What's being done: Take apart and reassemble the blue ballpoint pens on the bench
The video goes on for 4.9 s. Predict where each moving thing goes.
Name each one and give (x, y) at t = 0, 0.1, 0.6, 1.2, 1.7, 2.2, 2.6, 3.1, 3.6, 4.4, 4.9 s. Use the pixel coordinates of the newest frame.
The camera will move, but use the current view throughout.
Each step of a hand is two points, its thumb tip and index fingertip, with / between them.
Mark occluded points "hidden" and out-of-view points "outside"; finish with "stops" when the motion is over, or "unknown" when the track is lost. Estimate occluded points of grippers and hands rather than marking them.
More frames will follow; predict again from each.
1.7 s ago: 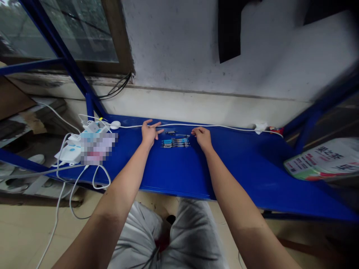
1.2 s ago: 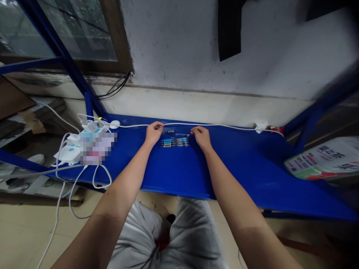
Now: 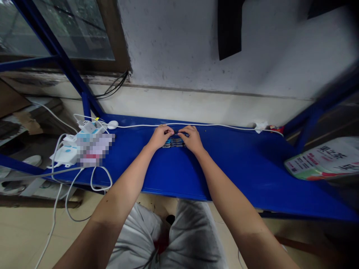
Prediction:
right hand: (178, 133)/(177, 133) (179, 133)/(178, 133) (182, 133)/(181, 135) (181, 133)/(180, 136) (179, 132)/(178, 135) (180, 131)/(179, 132) (183, 130)/(181, 131) (182, 130)/(181, 132) (188, 127)/(184, 130) (188, 130)/(185, 133) (187, 130)/(185, 134)

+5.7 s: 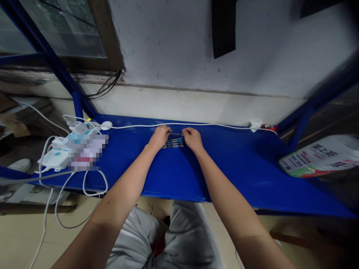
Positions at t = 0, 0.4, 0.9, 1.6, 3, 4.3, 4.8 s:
gray pen grip section: (168, 132) (167, 131) (166, 131) (164, 127) (165, 132) (161, 127) (162, 128)
left hand: (167, 133)/(173, 134) (165, 134)/(171, 133) (166, 136)/(169, 137) (158, 136)/(164, 137) (168, 136)/(169, 134) (155, 133)/(158, 134) (159, 129)/(161, 128)
right hand: (183, 130)/(181, 133) (184, 130)/(181, 131) (185, 136)/(181, 136) (192, 138)/(187, 139) (187, 134)/(184, 135) (183, 134)/(181, 135) (187, 135)/(184, 135)

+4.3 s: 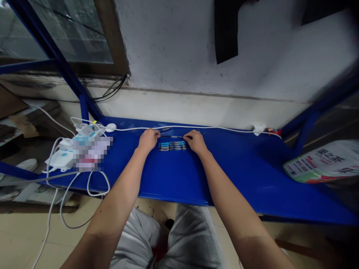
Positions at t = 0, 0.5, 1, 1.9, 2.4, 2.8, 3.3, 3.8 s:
gray pen grip section: (164, 130) (164, 130) (153, 134) (156, 134) (155, 134) (156, 135) (156, 133) (166, 127)
left hand: (158, 136)/(160, 136) (162, 132)/(164, 130) (149, 133)/(155, 133) (151, 134)/(158, 133) (151, 134)/(157, 133) (151, 135)/(158, 134) (153, 133)/(158, 131) (164, 123)/(163, 125)

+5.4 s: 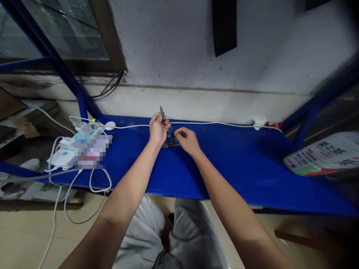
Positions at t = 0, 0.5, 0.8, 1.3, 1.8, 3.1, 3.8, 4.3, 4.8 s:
clear-barrel ballpoint pen: (165, 122) (160, 122) (161, 122) (163, 124) (167, 125) (172, 123) (171, 123) (177, 124) (177, 123)
left hand: (162, 111)/(163, 115) (156, 111)/(159, 112) (158, 111)/(159, 112) (155, 109)/(159, 114) (160, 112)/(162, 112) (169, 115)/(170, 117) (170, 115)/(172, 116) (172, 117)/(170, 119) (153, 111)/(174, 116)

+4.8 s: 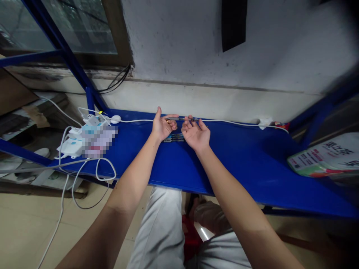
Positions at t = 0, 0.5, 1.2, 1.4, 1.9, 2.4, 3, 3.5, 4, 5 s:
clear-barrel ballpoint pen: (181, 118) (180, 120) (181, 120) (181, 120) (181, 119) (177, 127) (177, 135) (179, 134) hidden hidden
left hand: (158, 106)/(178, 112) (157, 106)/(178, 113) (158, 106)/(179, 113) (158, 107)/(178, 113) (158, 106)/(178, 114) (172, 124)/(173, 123) (171, 144)/(167, 142) (172, 141)/(175, 133) (163, 117)/(164, 121) (169, 128)/(171, 128)
right hand: (199, 116)/(188, 118) (198, 117)/(190, 120) (199, 116)/(191, 120) (198, 116)/(191, 120) (198, 117)/(190, 119) (182, 128)/(184, 128) (183, 145)/(183, 142) (184, 142)/(183, 135) (194, 124)/(191, 128) (194, 128)/(191, 130)

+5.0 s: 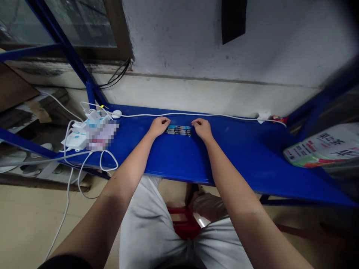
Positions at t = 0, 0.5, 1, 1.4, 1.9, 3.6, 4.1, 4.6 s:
bright blue ballpoint pen: (179, 127) (179, 127) (178, 122) (174, 118) (174, 118) (184, 110) stops
left hand: (169, 122)/(171, 123) (170, 125)/(172, 126) (173, 118)/(172, 119) (174, 114)/(175, 112) (174, 112)/(173, 114) unknown
right hand: (194, 122)/(191, 124) (191, 124)/(188, 125) (184, 125)/(182, 124) (180, 122)/(179, 127) (178, 122)/(180, 127) (187, 115)/(188, 120) stops

